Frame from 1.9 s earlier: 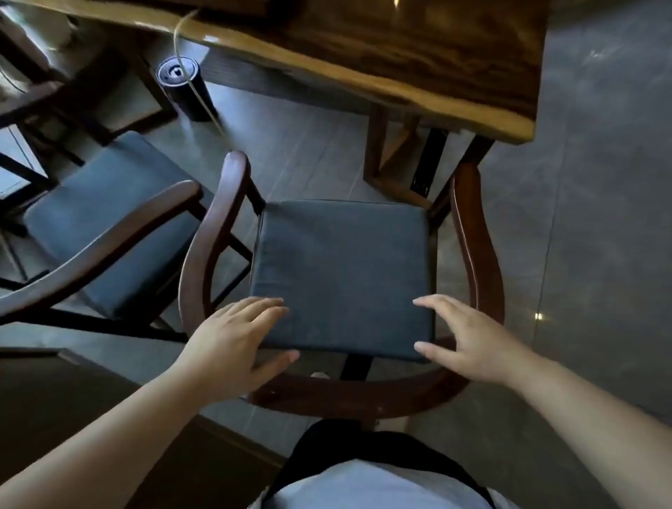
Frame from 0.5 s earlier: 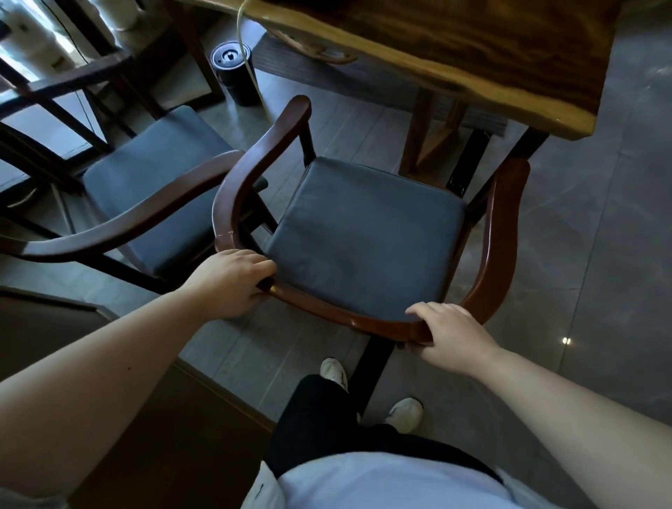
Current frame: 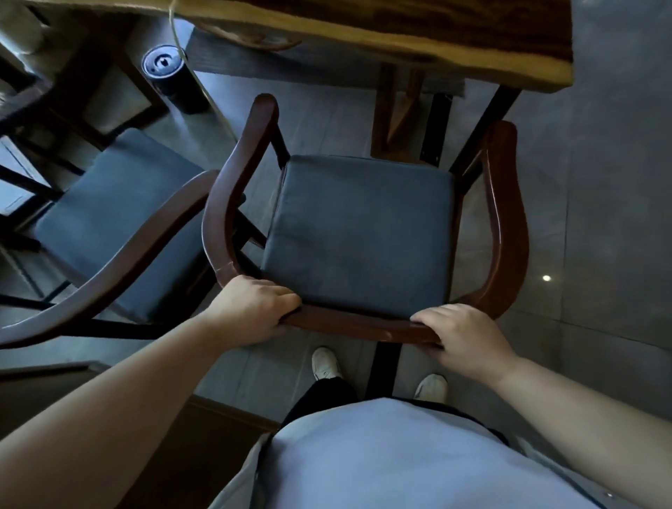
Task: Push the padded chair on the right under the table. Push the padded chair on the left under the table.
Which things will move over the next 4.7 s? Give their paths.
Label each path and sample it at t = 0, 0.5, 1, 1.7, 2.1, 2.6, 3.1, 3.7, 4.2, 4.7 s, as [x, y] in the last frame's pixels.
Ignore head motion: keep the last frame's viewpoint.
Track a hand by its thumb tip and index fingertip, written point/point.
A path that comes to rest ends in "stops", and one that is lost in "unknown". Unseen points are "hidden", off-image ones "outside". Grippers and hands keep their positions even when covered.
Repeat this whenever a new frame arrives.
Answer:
wooden armchair with blue padded seat: [362, 236] [339, 203] [364, 202] [364, 182] [360, 168] [372, 161] [374, 171] stops
left hand: [291, 326]/[290, 312] [256, 270]/[253, 255] [295, 270]/[296, 258] [295, 247]/[286, 233] [284, 236]/[281, 222] [329, 230]/[321, 219] [321, 236]/[313, 191] [175, 297]/[142, 271] [46, 311]/[21, 288] outside
right hand: [420, 348]/[414, 325] [379, 311]/[370, 286] [459, 297]/[455, 282] [451, 275]/[450, 264] [448, 269]/[445, 257] [484, 248]/[478, 239] [420, 253]/[401, 206] [270, 244]/[230, 202] [165, 253]/[128, 220] [125, 253]/[97, 231]

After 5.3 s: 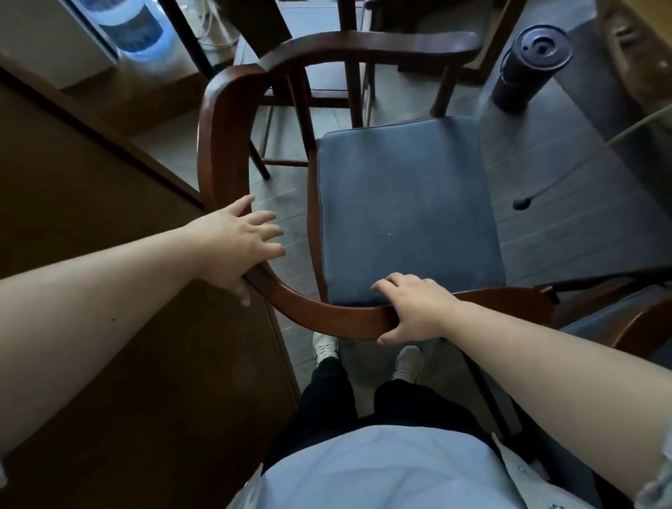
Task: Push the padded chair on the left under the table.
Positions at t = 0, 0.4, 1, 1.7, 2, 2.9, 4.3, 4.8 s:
wooden armchair with blue padded seat: [407, 212] [404, 214] [446, 219] [454, 216] [447, 212] [476, 192] [504, 177] [494, 169]
left hand: [252, 301]/[288, 247] [244, 250]/[262, 244] [357, 306]/[358, 304] [314, 257]/[331, 240] [325, 244]/[321, 230] [381, 221]/[379, 205] [385, 166]/[407, 153] [379, 155]/[383, 138]
right hand: [377, 340]/[373, 285] [364, 342]/[372, 318] [511, 372]/[500, 339] [412, 365]/[419, 321] [420, 367]/[428, 356] [472, 329]/[481, 322] [435, 251]/[459, 229] [432, 232]/[436, 231]

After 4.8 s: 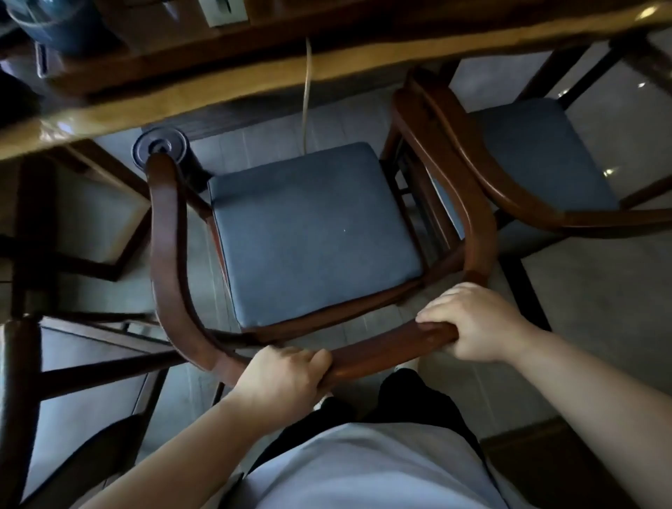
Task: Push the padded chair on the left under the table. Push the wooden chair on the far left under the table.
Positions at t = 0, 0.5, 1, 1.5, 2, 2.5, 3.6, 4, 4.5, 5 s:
wooden armchair with blue padded seat: [313, 236] [305, 217] [306, 207] [309, 220] [292, 207] stops
wooden chair with bare seat and curved top rail: [84, 394] [84, 394] [84, 394] [84, 394] [84, 394] [84, 394] [32, 437] [25, 443] [34, 419] [40, 352]
left hand: [329, 378]/[313, 373] [267, 337]/[259, 328] [311, 309]/[298, 298] [320, 339]/[305, 334] [321, 351]/[287, 304] [118, 476]/[59, 458] outside outside outside outside
right hand: [436, 339]/[422, 328] [373, 325]/[374, 307] [403, 278]/[397, 261] [415, 310]/[410, 294] [381, 343]/[343, 283] [211, 383]/[146, 330] [38, 459]/[30, 449] [40, 461]/[51, 441] [43, 471]/[51, 457] [12, 440]/[17, 427]

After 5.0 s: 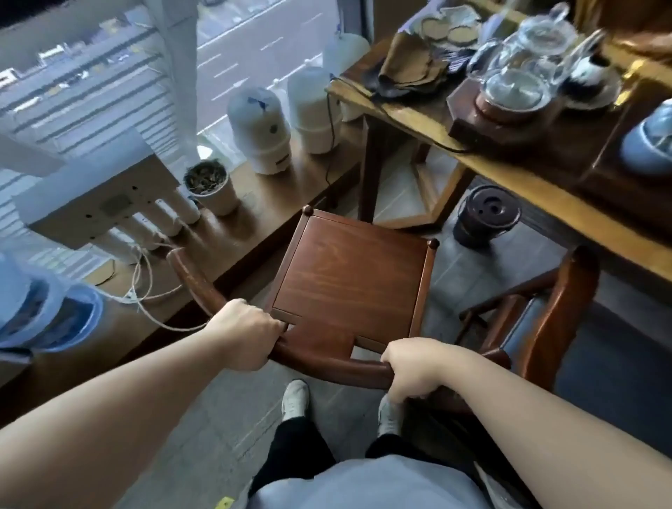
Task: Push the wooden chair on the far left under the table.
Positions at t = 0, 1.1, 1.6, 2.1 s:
wooden chair with bare seat and curved top rail: [352, 281] [358, 278] [377, 265] [383, 269]
left hand: [266, 345]/[274, 338] [268, 302]/[275, 298] [295, 277]/[300, 278] [311, 288]/[314, 287]
right hand: [393, 396]/[395, 386] [352, 394]/[362, 376] [377, 364]/[383, 337] [400, 379]/[406, 363]

